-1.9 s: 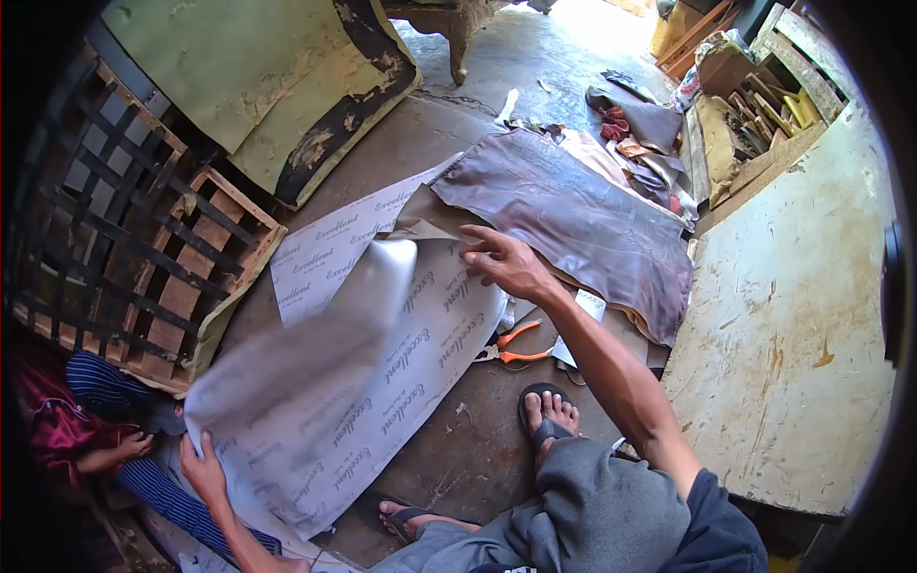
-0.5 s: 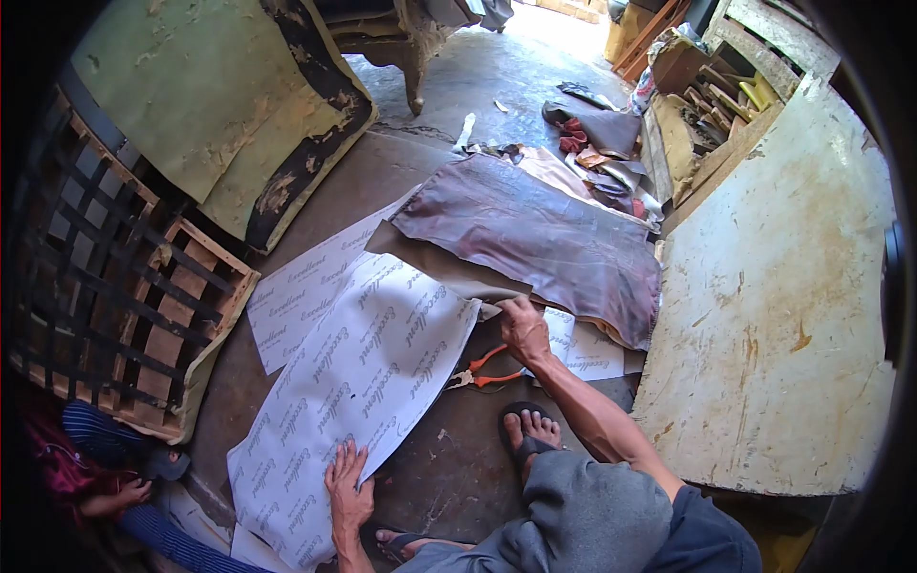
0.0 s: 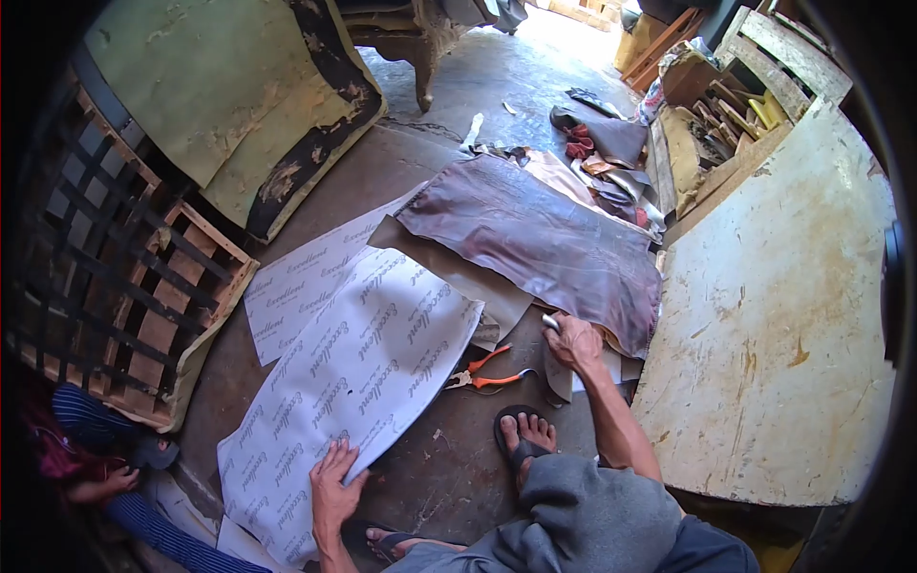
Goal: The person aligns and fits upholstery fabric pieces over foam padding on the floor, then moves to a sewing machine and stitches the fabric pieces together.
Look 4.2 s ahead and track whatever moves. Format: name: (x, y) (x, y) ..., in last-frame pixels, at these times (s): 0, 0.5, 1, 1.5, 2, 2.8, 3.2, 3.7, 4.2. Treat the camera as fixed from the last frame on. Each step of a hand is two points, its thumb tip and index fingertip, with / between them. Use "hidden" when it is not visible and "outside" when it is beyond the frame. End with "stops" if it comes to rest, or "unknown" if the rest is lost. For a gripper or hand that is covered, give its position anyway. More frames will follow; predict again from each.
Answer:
large upholstery fabric piece with white printed backing: (358, 384) (352, 402) (352, 402) (352, 402) (352, 402) (352, 402) (352, 402) (346, 387) (306, 369)
narrow fabric strip with white printed backing: (576, 367) (487, 418) (403, 527) (399, 513) (413, 499) (411, 501) (391, 513) (478, 463) (478, 465)
left hand: (362, 465)/(353, 445) (412, 502)/(401, 481) outside/(348, 571) (362, 564)/(360, 559) (353, 565)/(353, 557) (356, 564)/(352, 555) (344, 541)/(346, 531) (377, 469)/(360, 436) (298, 461)/(300, 405)
right hand: (551, 318)/(556, 307) (410, 513)/(396, 483) (458, 460)/(452, 453) (447, 430)/(447, 421) (467, 412)/(460, 402) (473, 414)/(466, 404) (403, 504)/(366, 473) (466, 430)/(448, 414) (443, 452)/(437, 433)

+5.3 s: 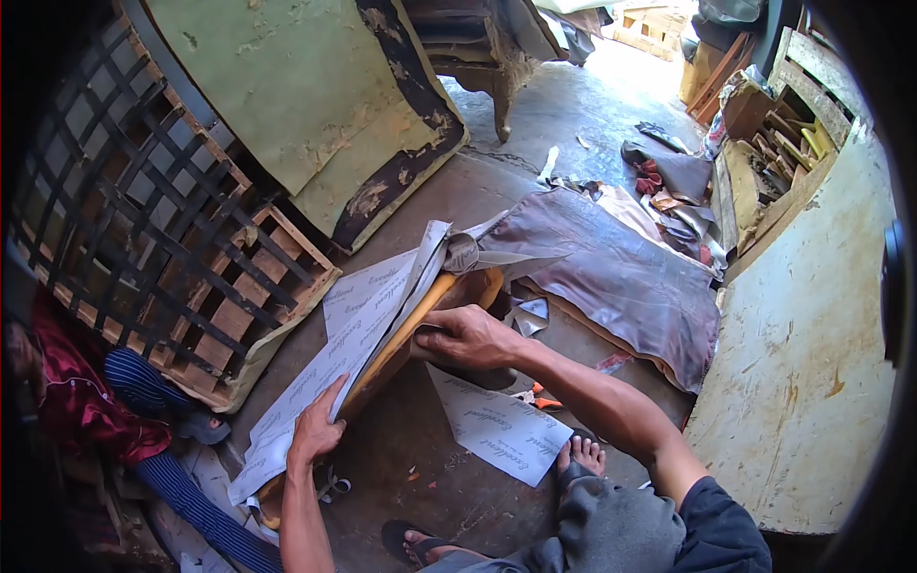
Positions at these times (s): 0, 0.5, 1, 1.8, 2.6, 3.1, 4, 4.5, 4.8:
narrow fabric strip with white printed backing: (494, 423) (498, 425) (419, 421) (465, 365) stops
right hand: (426, 335)/(424, 328) (415, 375)/(413, 369) (418, 301)/(419, 294) (445, 248)/(453, 247) stops

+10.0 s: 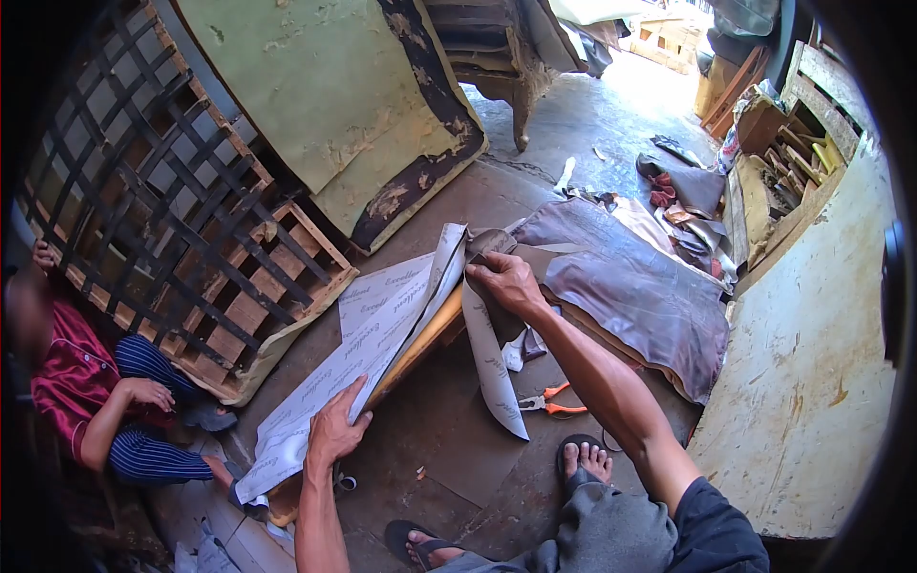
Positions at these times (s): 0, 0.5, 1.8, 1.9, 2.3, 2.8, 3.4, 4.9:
large upholstery fabric piece with white printed backing: (358, 361) hidden (473, 371) (486, 372) (463, 381) (445, 383) (479, 348) (491, 426)
narrow fabric strip with white printed backing: (489, 365) (491, 365) (597, 393) (600, 395) (632, 398) (595, 439) (555, 422) (561, 394)
yellow foam pad: (400, 362) hidden (578, 368) stops
right hand: (470, 265)/(478, 262) (472, 263)/(481, 255) (598, 342)/(603, 317) (600, 353)/(608, 334) (635, 364)/(624, 359) (588, 446)/(580, 432) (557, 363)/(561, 368) (559, 345)/(557, 336)

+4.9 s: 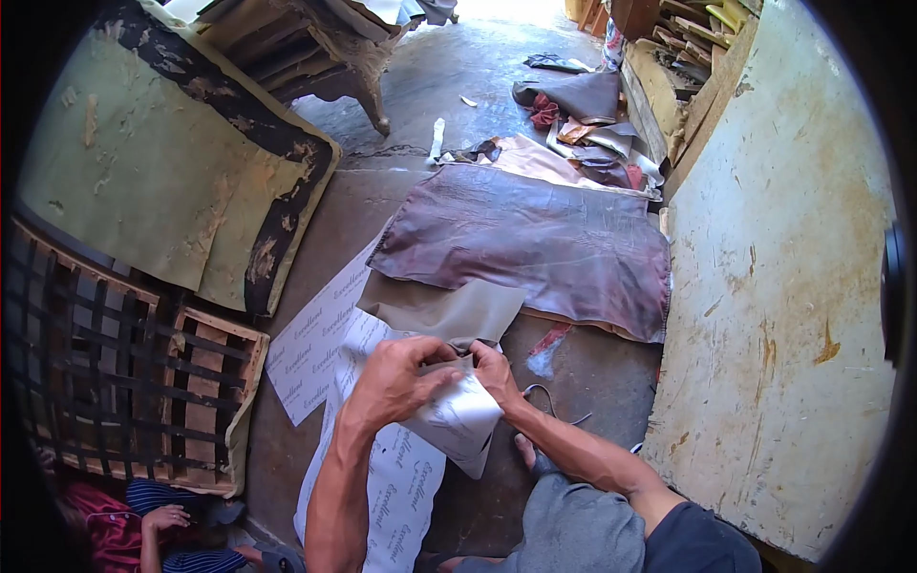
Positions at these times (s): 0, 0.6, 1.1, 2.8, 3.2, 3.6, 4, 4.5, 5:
large upholstery fabric piece with white printed backing: (397, 473) (394, 468) (395, 462) (375, 448) (389, 462) (376, 458) (364, 470) (324, 503) (254, 421)
narrow fabric strip with white printed backing: (458, 418) (451, 417) (452, 411) (447, 407) (446, 421) (442, 424) (437, 437) (344, 426) (230, 403)
left hand: (454, 370)/(448, 350) (433, 356)/(431, 347) (437, 356)/(433, 339) (379, 546)/(371, 526) (456, 351)/(469, 339) (416, 356)/(426, 345) (399, 373)/(405, 358) (314, 317)/(311, 309) (182, 233)/(177, 229)
right hand: (447, 360)/(447, 346) (450, 355)/(444, 351) (446, 336)/(448, 349) (446, 345)/(449, 346) (437, 359)/(435, 353) (428, 363)/(429, 354) (413, 377)/(417, 363) (368, 468)/(366, 447) (320, 535)/(321, 514)

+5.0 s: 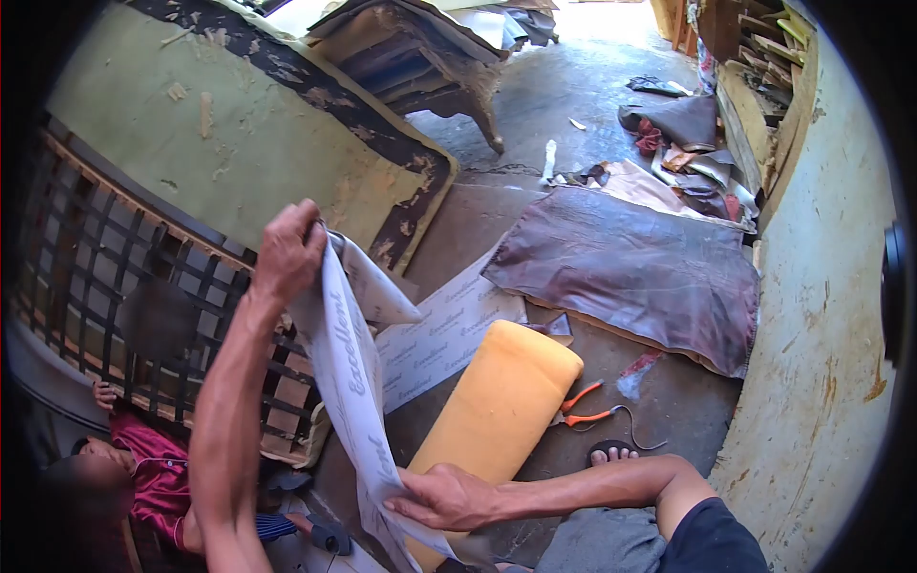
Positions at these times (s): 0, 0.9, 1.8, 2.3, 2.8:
large upholstery fabric piece with white printed backing: (358, 394) (173, 548) hidden hidden hidden
narrow fabric strip with white printed backing: (344, 372) (141, 533) hidden hidden hidden
right hand: (393, 503)/(399, 484) (235, 516)/(235, 506) unknown

